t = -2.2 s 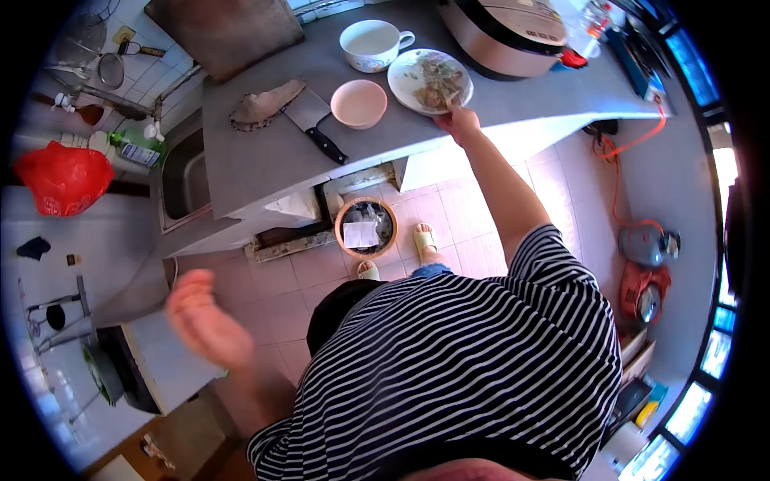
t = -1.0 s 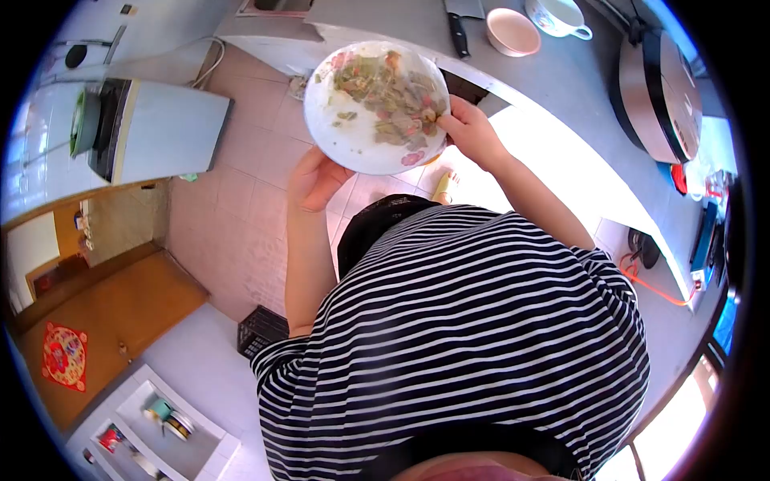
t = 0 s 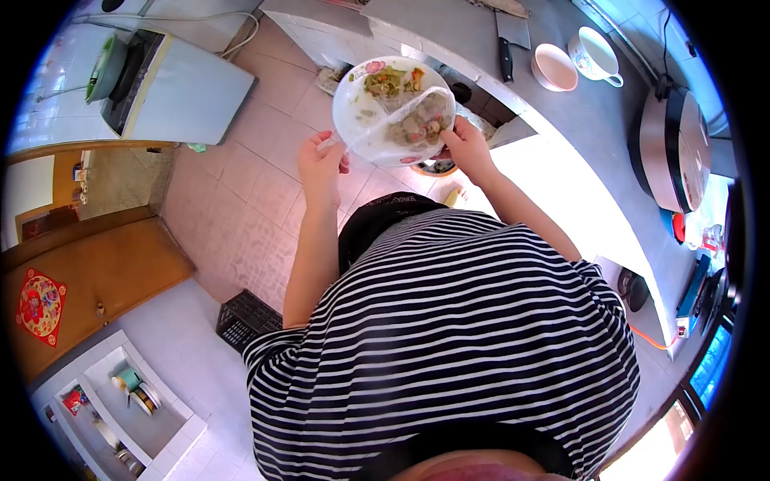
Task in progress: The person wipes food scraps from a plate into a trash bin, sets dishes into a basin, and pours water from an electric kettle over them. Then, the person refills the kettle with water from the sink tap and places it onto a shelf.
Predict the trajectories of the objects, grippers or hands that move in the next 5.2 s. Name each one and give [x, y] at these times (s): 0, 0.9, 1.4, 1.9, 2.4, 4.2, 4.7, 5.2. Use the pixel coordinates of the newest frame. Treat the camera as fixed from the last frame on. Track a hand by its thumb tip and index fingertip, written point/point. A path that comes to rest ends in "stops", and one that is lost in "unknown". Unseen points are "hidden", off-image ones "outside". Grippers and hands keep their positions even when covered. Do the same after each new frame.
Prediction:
white floral plate: [393, 111] [400, 107] [410, 112] [403, 116] [399, 110] [346, 149] [355, 128] [388, 95]
clear plastic wrap: [397, 125] [415, 122] [399, 104] [402, 117] [410, 132] [433, 146] stops
left hand: [341, 142]/[328, 131] [351, 106]/[372, 100] [367, 105]/[380, 99] [364, 107]/[378, 106] [359, 98]/[372, 100] [309, 163]/[319, 157] [311, 141]/[326, 129] [352, 111]/[359, 99]
right hand: [443, 133]/[434, 127] [417, 126]/[423, 108] [399, 110]/[392, 86] [411, 115]/[403, 95] [416, 136]/[410, 119] [439, 126]/[445, 127] [482, 130]/[479, 130] [562, 85]/[556, 87]

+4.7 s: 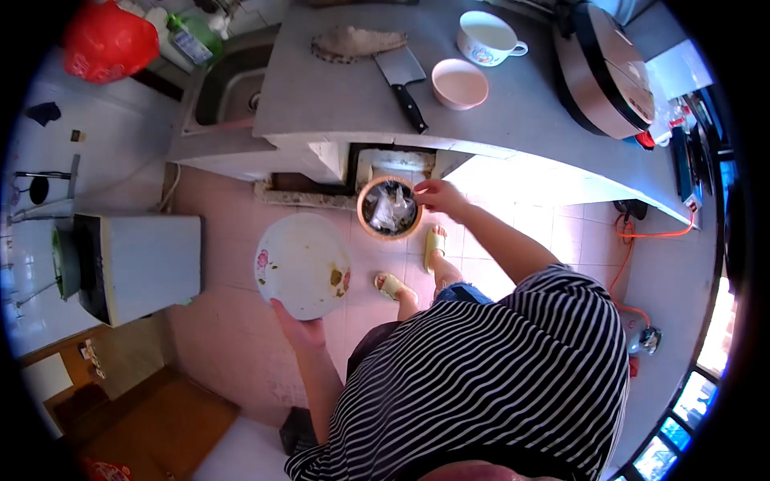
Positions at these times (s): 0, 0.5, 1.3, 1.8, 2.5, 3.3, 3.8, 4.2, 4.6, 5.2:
white floral plate: [303, 266] [312, 225] [356, 114] [328, 108] [273, 140] [268, 152] [272, 166] [275, 167] stops
pink bowl: [460, 84] [459, 81] [367, 85] [321, 101] [261, 135] [258, 146] [262, 161] [264, 163] [264, 160] [266, 156]
gray-brown rag: [356, 43] [356, 43] [356, 43] [349, 39] outside outside outside outside outside hidden
cleaver with black handle: [403, 79] [403, 79] [403, 79] [403, 79] [403, 79] [412, 19] outside stops
left hand: [272, 301]/[278, 279] [289, 263]/[290, 241] [354, 152]/[341, 136] [327, 146]/[314, 131] [275, 179]/[266, 166] [268, 196]/[259, 177] [278, 208]/[268, 192] [285, 207]/[271, 193] stops
right hand: [418, 190]/[416, 189] [469, 95]/[464, 99] [398, 77]/[389, 71] [376, 32]/[380, 13] outside [431, 36]/[436, 41] outside outside outside outside

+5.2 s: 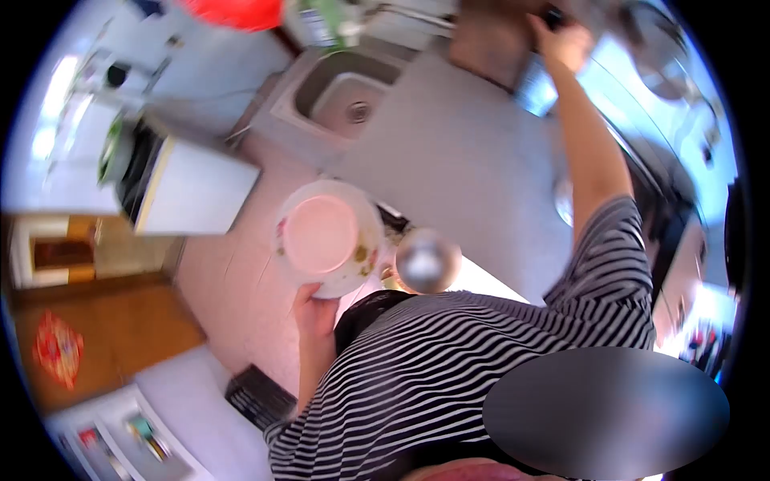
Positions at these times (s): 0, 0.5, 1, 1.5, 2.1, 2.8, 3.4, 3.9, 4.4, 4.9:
white floral plate: [328, 238] [302, 251] [195, 275] [142, 222] [103, 147] [106, 150] [112, 153] stops
pink bowl: [320, 233] [296, 242] [194, 267] [138, 214] [99, 141] [102, 147] [106, 156] stops
left hand: [317, 285]/[316, 258] [299, 297]/[295, 268] [194, 310]/[194, 288] [136, 245]/[143, 234] [99, 208]/[105, 204] [96, 179]/[101, 182] [99, 164]/[105, 174] [96, 165]/[105, 172] [97, 167]/[104, 175] [98, 168]/[104, 178]
right hand: [537, 18]/[578, 26] [392, 156]/[385, 149] [219, 259]/[217, 254] [154, 198]/[156, 203] [109, 128]/[112, 132] [110, 132]/[112, 135] [115, 138]/[119, 140] [131, 113]/[134, 107] stops

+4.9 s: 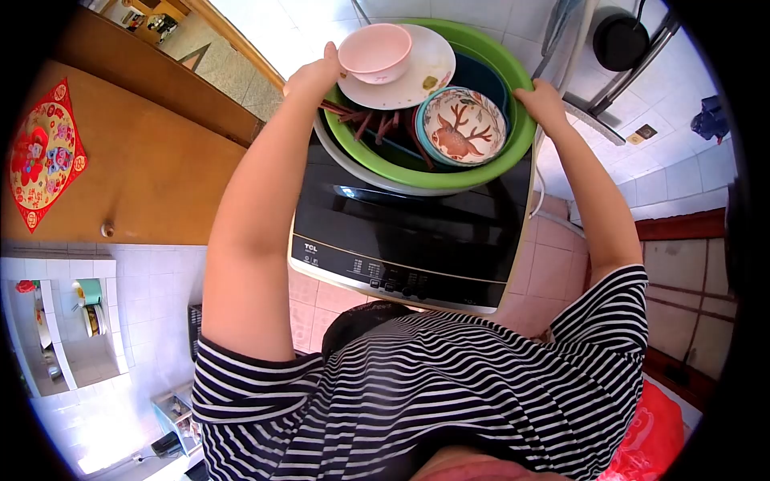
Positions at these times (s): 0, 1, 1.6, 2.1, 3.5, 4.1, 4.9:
white floral plate: [397, 67] [385, 27] [573, 388] [541, 455] [539, 470] outside outside
pink bowl: [375, 53] [362, 15] [598, 334] [560, 433] [557, 456] [549, 465] [549, 469]
green plastic basin: [427, 106] [457, 102] [527, 406] [507, 450] [513, 452] [509, 465] [514, 467]
dark teal square basin: [433, 108] [443, 99] [537, 397] [504, 457] [503, 460] [504, 461] [507, 471]
left hand: [334, 46]/[324, 68] outside/[339, 8] [597, 348]/[579, 276] [567, 429]/[562, 403] [568, 438]/[574, 417] [565, 439]/[580, 450] [561, 441]/[577, 458]
right hand: [517, 91]/[528, 92] [599, 76]/[596, 80] [590, 433]/[589, 426] outside outside outside outside

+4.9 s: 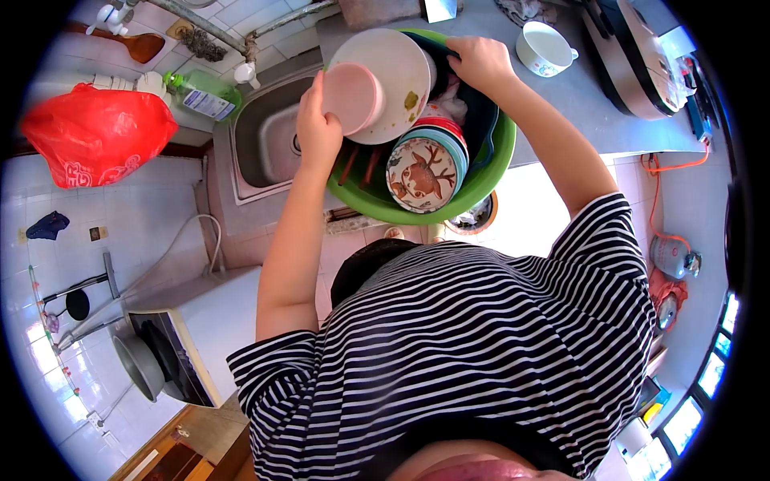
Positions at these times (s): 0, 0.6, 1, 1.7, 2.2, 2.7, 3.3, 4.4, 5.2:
white floral plate: [379, 87] [378, 89] [380, 93] [381, 96] [379, 106] [385, 92] stops
pink bowl: [350, 97] [350, 103] [363, 118] [366, 122] [366, 126] [369, 145] [363, 120] stops
green plastic basin: [419, 127] [419, 127] [419, 127] [419, 127] [419, 127] [419, 127] [419, 127] [419, 127] [420, 107]
dark teal square basin: [439, 111] [443, 86] [439, 76] [409, 55] [403, 64] [406, 92] [407, 96] [631, 128] [592, 117]
left hand: [325, 113]/[323, 73] [330, 115]/[328, 74] [337, 110]/[340, 83] [341, 109]/[342, 95] [342, 108]/[344, 98] [352, 109]/[355, 99] [360, 100]/[368, 83] [302, 142]/[297, 132] [355, 162]/[355, 151]
right hand: [454, 57]/[455, 49] [455, 41]/[447, 35] [453, 44]/[442, 34] [421, 73]/[413, 58] [401, 90]/[388, 76] [391, 146]/[381, 138] [438, 178]/[457, 156] [622, 184]/[616, 180] [585, 151]/[579, 153]

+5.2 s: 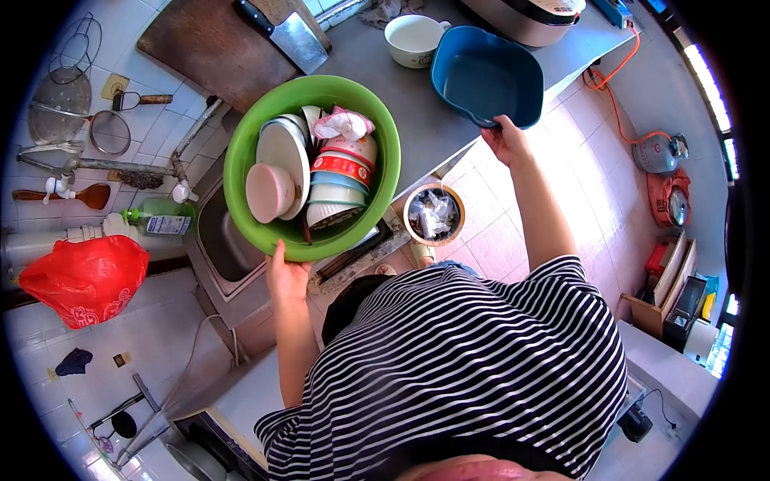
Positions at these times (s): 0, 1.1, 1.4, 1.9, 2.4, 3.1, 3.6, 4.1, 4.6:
dark teal square basin: [487, 78] [447, 57] stops
left hand: [279, 241]/[279, 230] [242, 309]/[258, 299] [256, 398]/[265, 386] [318, 465]/[322, 463] outside [548, 466]/[549, 460] [633, 395]/[634, 389] [648, 385]/[647, 379] [662, 383]/[661, 379]
right hand: [495, 116]/[490, 122] [443, 114]/[439, 124] [349, 117]/[361, 127] [257, 282]/[253, 280] [260, 475]/[255, 474] outside [587, 464]/[589, 464] [644, 429]/[638, 432] [645, 437]/[641, 439]

